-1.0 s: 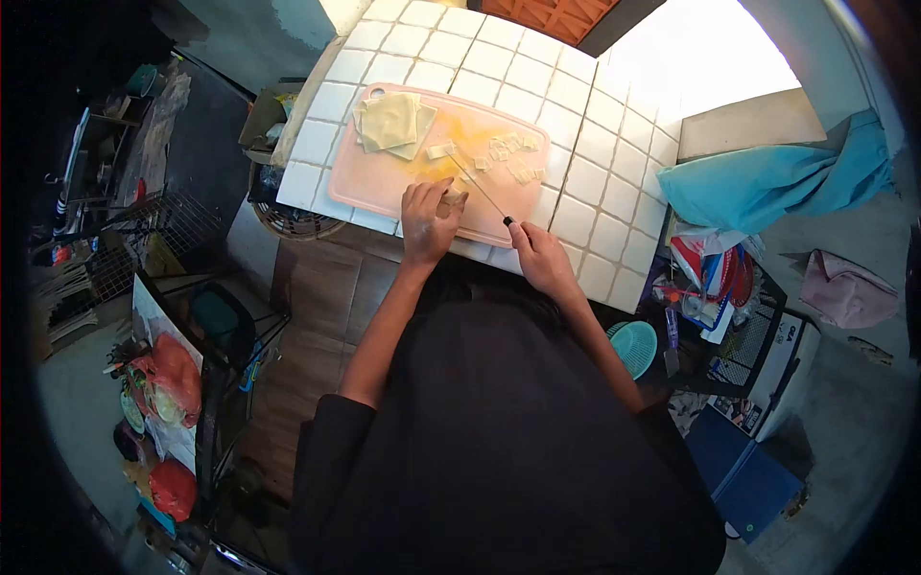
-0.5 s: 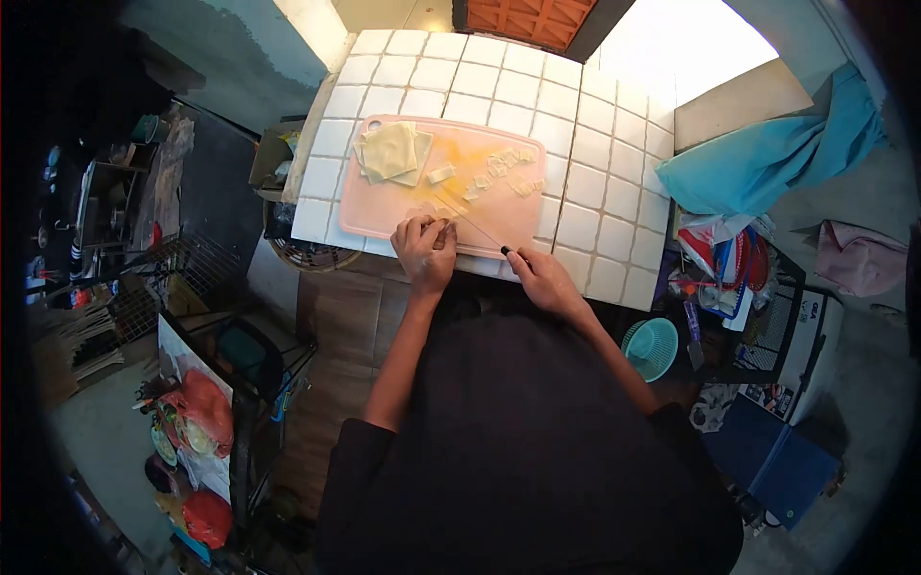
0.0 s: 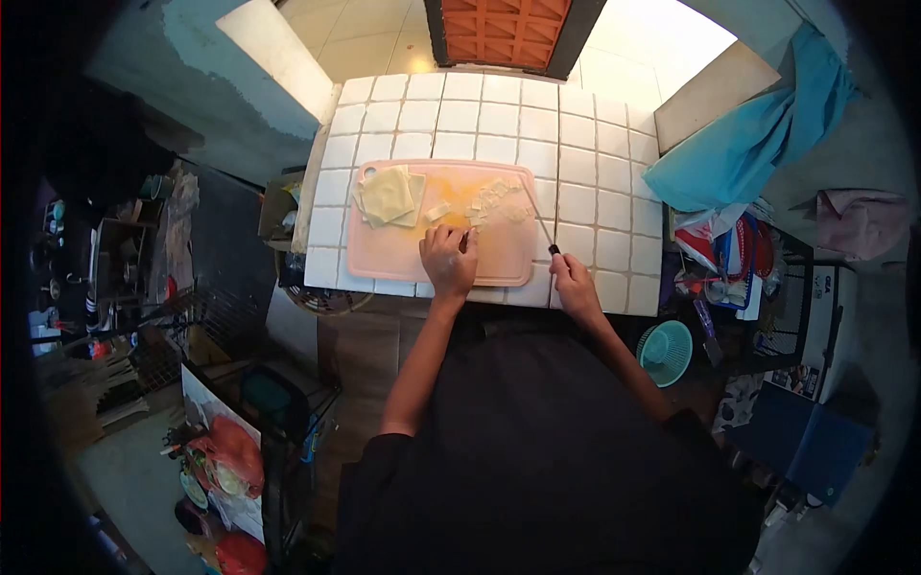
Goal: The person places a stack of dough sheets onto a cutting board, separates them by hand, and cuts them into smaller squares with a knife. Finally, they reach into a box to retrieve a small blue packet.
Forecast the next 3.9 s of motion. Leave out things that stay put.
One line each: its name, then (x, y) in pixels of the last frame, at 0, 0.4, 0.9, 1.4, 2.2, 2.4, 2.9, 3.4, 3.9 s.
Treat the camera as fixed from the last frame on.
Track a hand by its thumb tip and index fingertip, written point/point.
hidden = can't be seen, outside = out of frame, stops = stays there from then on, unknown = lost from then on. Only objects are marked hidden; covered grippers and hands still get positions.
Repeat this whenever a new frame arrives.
black-handled kitchen knife: (540, 220) (534, 225) (532, 211) (526, 208) (481, 250) (481, 252) (477, 253) (482, 244) (482, 253)
folded pale dough strip: (437, 211) (437, 211) (447, 204) (435, 220) (440, 235) (448, 238) stops
small bunch of cut dough pieces: (475, 224) (494, 213) hidden hidden hidden hidden hidden hidden hidden
left hand: (473, 233)/(467, 230) (500, 221)/(486, 211) (463, 202)/(449, 189) (442, 224)/(438, 218) (450, 246)/(443, 237) stops
right hand: (556, 255)/(553, 271) (549, 258)/(547, 272) (547, 241)/(544, 256) (546, 244)/(542, 255) (512, 275)/(517, 280) (511, 275)/(516, 283) (508, 277)/(515, 282) (516, 268)/(524, 276) (513, 273)/(520, 279)

